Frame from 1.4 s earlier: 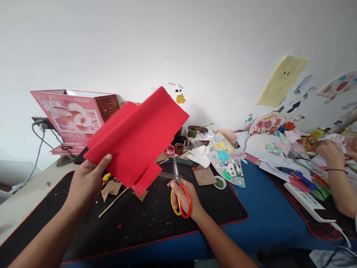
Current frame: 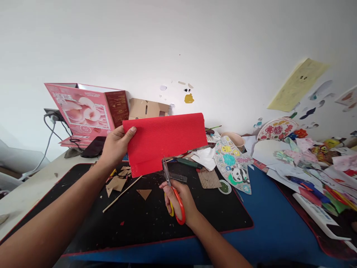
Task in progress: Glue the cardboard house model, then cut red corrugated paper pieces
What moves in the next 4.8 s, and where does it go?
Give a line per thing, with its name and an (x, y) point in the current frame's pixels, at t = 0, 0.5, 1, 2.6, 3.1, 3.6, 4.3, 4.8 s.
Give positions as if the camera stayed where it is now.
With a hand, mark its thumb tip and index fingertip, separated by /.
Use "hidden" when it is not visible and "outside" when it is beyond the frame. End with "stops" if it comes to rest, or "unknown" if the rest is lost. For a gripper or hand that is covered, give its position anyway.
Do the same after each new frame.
large red corrugated paper sheet: (165, 140) (169, 145) (171, 146) (160, 129) (168, 134) (167, 134) (168, 119) (241, 124)
scissors with orange and yellow handles: (170, 188) (171, 187) (172, 185) (170, 186) (176, 177) (176, 175) (168, 179) (160, 188)
small red corrugated paper strip: hidden hidden hidden (156, 159) (165, 168) (162, 170) (154, 178) (148, 188)
left hand: (139, 127)/(140, 127) (147, 131)/(147, 132) (149, 133)/(148, 133) (134, 123)/(133, 122) (141, 130)/(141, 128) (141, 132)/(143, 131) (144, 118)/(143, 117) (222, 114)/(220, 113)
right hand: (163, 186)/(159, 190) (164, 183)/(160, 190) (165, 181)/(162, 190) (164, 184)/(160, 187) (167, 174)/(167, 175) (167, 170)/(169, 177) (160, 178)/(161, 181) (149, 192)/(154, 190)

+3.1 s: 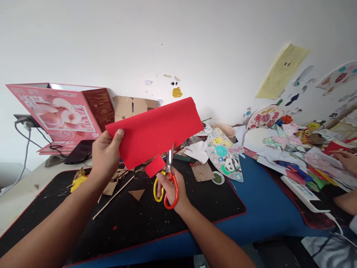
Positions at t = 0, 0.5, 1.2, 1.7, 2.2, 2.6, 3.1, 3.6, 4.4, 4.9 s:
large red corrugated paper sheet: (156, 131) (155, 131) (154, 115) (229, 114) (231, 157) (230, 160) stops
scissors with orange and yellow handles: (167, 174) (167, 172) (160, 177) (153, 186) (154, 192) (159, 183) (169, 159) (174, 153) (165, 162) (175, 154)
small red corrugated paper strip: (155, 166) (152, 169) (145, 178) (140, 188) (141, 196) (145, 183) (155, 157) (163, 152) (153, 164) (154, 176)
small brown cardboard triangle: (137, 194) (137, 194) (137, 194) (137, 194) (137, 194) (137, 194) (140, 193) (136, 183) hidden hidden
left hand: (124, 129)/(126, 126) (125, 131)/(128, 130) (125, 116)/(126, 115) (208, 106)/(207, 105) (217, 156)/(209, 159) (156, 143)/(156, 145) (137, 196)/(141, 190) (133, 179)/(133, 182) (153, 160)/(150, 165) (158, 171)/(153, 177)
right hand: (157, 172)/(159, 173) (157, 168)/(161, 174) (151, 177)/(153, 180) (141, 192)/(146, 190) (145, 192)/(146, 189) (149, 184)/(152, 186) (159, 158)/(164, 162) (166, 153)/(170, 158) (156, 163)/(159, 166) (167, 152)/(168, 155)

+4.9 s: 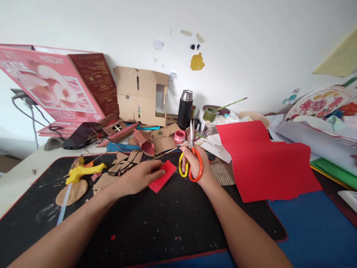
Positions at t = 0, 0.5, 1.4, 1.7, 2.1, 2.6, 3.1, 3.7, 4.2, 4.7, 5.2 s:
scissors with orange and yellow handles: (191, 150) (188, 150) (180, 160) (180, 157) (181, 156) (179, 157) (179, 156) (179, 156) (178, 158) (175, 162) (178, 160)
small red corrugated paper strip: (163, 176) (159, 159) (154, 154) (157, 160) (163, 163) (162, 163) (162, 164) (162, 164) (162, 164) (162, 167) (161, 171)
left hand: (168, 170)/(162, 176) (165, 154)/(159, 160) (159, 152)/(158, 151) (159, 155)/(161, 158) (165, 166)/(164, 166) (163, 163)/(158, 168) (161, 163)/(161, 166) (161, 163)/(161, 166) (164, 162)/(160, 163) (163, 161)/(159, 163) (159, 168)/(159, 169)
right hand: (181, 146)/(182, 150) (178, 147)/(179, 153) (168, 159)/(173, 163) (169, 155)/(172, 160) (169, 155)/(176, 160) (169, 156)/(174, 162) (169, 156)/(174, 165) (169, 156)/(173, 164) (167, 158)/(170, 163) (162, 163)/(167, 165) (165, 160)/(170, 161)

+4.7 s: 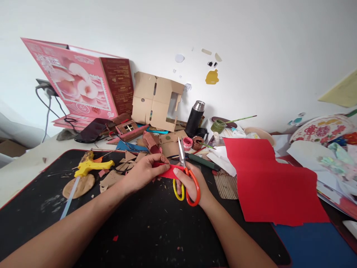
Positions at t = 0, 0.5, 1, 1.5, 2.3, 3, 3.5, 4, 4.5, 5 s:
scissors with orange and yellow handles: (184, 168) (187, 167) (184, 164) (170, 155) (180, 153) (177, 152) stops
small red corrugated paper strip: (171, 172) (169, 176) (172, 167) (161, 155) (152, 141) stops
left hand: (174, 166)/(168, 168) (169, 173)/(167, 174) (171, 167)/(165, 167) (164, 156)/(160, 157) (150, 142)/(145, 143) (152, 144)/(151, 140) stops
right hand: (172, 168)/(174, 171) (175, 165)/(178, 167) (170, 165)/(174, 170) (158, 159)/(160, 158) (171, 152)/(173, 156) stops

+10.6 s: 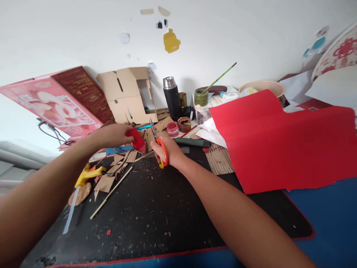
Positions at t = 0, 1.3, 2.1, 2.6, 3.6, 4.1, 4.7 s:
small red corrugated paper strip: (135, 138) (135, 137) (136, 138) (135, 137) (135, 138) (134, 138) (119, 122)
left hand: (133, 139)/(133, 139) (131, 140)/(130, 138) (132, 140)/(131, 140) (132, 138)/(130, 139) (132, 139)/(130, 140) (130, 139)/(128, 139) (120, 127)/(120, 131)

